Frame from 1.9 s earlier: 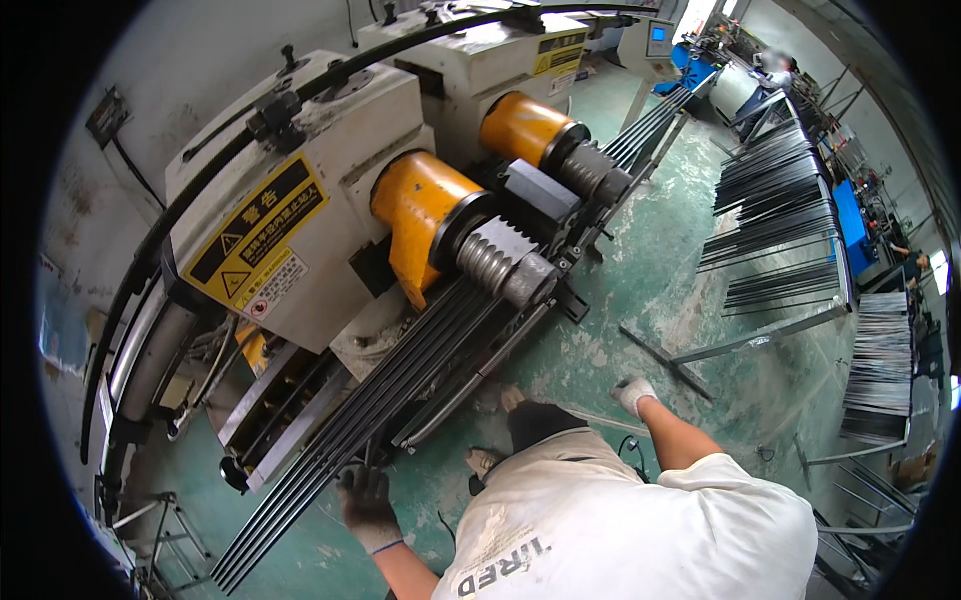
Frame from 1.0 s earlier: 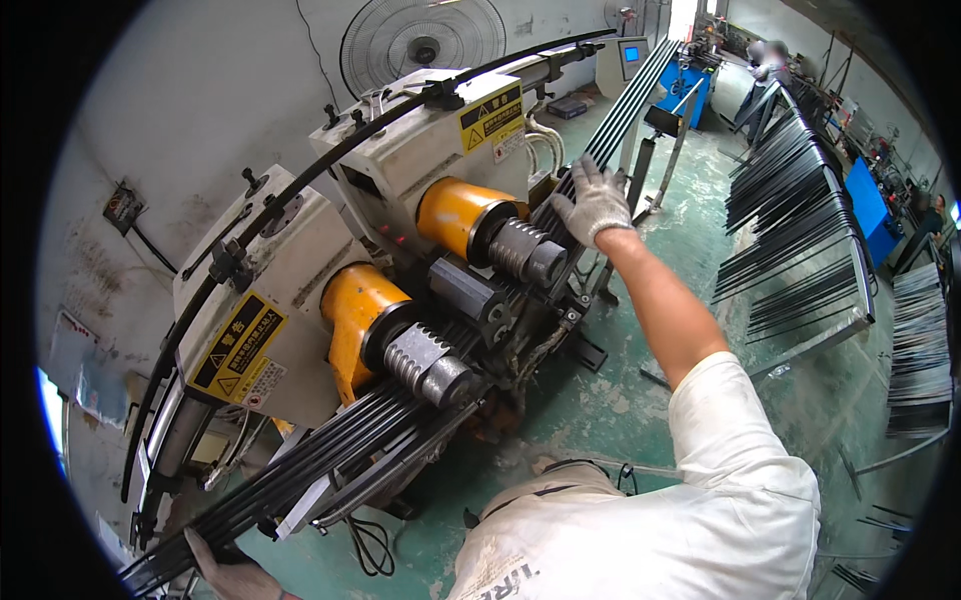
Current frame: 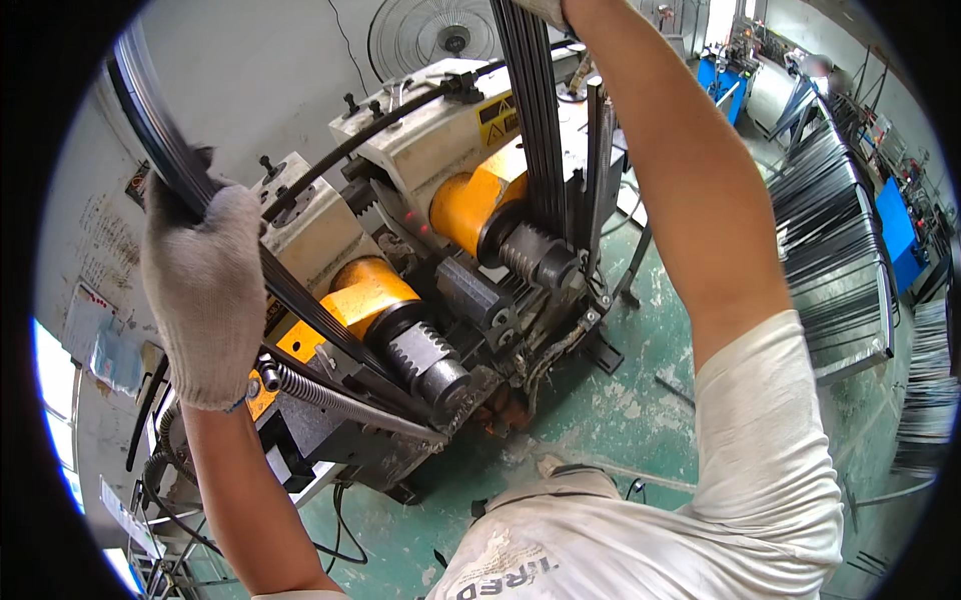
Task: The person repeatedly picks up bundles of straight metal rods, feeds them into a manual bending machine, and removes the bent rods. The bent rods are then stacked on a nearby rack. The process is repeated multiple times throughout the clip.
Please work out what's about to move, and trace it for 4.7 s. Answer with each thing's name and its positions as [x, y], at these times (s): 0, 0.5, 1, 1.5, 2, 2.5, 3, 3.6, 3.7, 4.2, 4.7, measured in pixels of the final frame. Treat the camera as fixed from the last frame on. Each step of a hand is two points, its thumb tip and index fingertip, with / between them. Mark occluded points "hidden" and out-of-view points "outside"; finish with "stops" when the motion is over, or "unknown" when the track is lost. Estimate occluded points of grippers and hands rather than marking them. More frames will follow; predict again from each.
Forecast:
bundle of black metal rods: [486, 325] [485, 326] [481, 326] [480, 328] [472, 339] [486, 331] [488, 327] [579, 477] [589, 527] outside hidden
left hand: [232, 198]/[215, 193] [240, 190]/[213, 175] [243, 196]/[221, 188] [235, 205]/[220, 203] [196, 242]/[199, 234] [177, 266]/[184, 245] [190, 283]/[205, 241] outside outside unknown
right hand: outside outside outside outside [486, 13]/[505, 12] [535, 317]/[533, 310] [503, 307]/[501, 292] [580, 355]/[567, 353] [565, 386]/[553, 387] outside unknown

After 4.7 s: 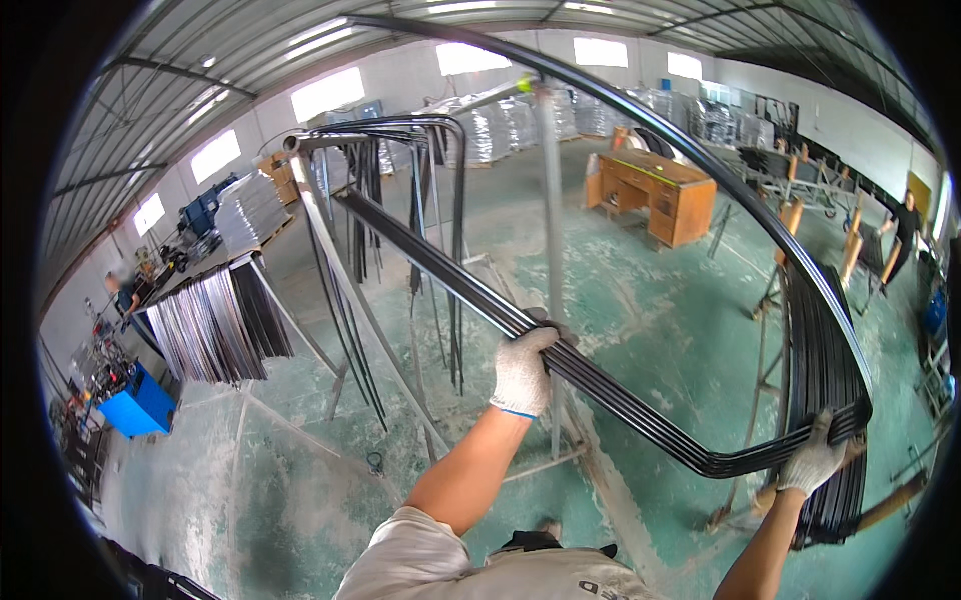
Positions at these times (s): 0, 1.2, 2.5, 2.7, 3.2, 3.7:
bundle of black metal rods: [787, 447] [391, 178] hidden hidden hidden hidden
bundle of black metal rods: hidden hidden hidden hidden [836, 391] [825, 431]
left hand: [550, 334]/[543, 316] [445, 349]/[455, 350] [862, 446]/[866, 440] [861, 446]/[865, 440] [862, 446]/[867, 440] [833, 510]/[835, 509]
right hand: [829, 410]/[834, 412] [524, 373]/[529, 355] [791, 490]/[791, 492] [786, 492]/[782, 495] [803, 490]/[802, 497] outside

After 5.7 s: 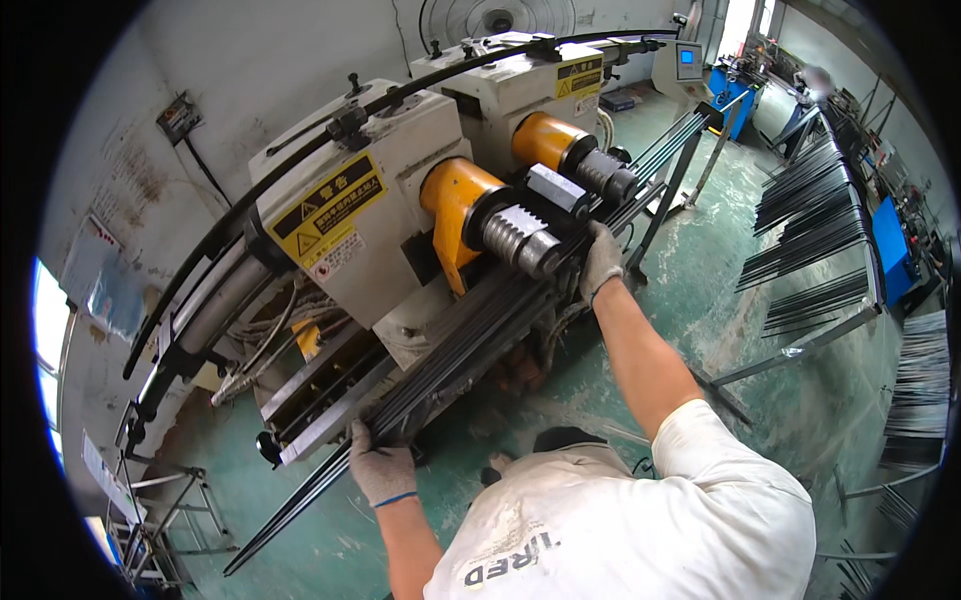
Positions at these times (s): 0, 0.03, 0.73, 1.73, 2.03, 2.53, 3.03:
bundle of black metal rods: [538, 282] [537, 279] [549, 248] [546, 276] [523, 283] [481, 304] [515, 273]
left hand: [345, 426]/[354, 411] [349, 417]/[358, 402] [296, 441]/[305, 428] [311, 431]/[316, 419] [351, 398]/[359, 384] [270, 482]/[274, 468] [231, 515]/[230, 502]
right hand: [590, 218]/[572, 218] [590, 216]/[572, 216] [579, 214]/[566, 219] [613, 268]/[603, 269] [593, 290]/[590, 293] [590, 362]/[590, 367] [582, 399]/[582, 405]

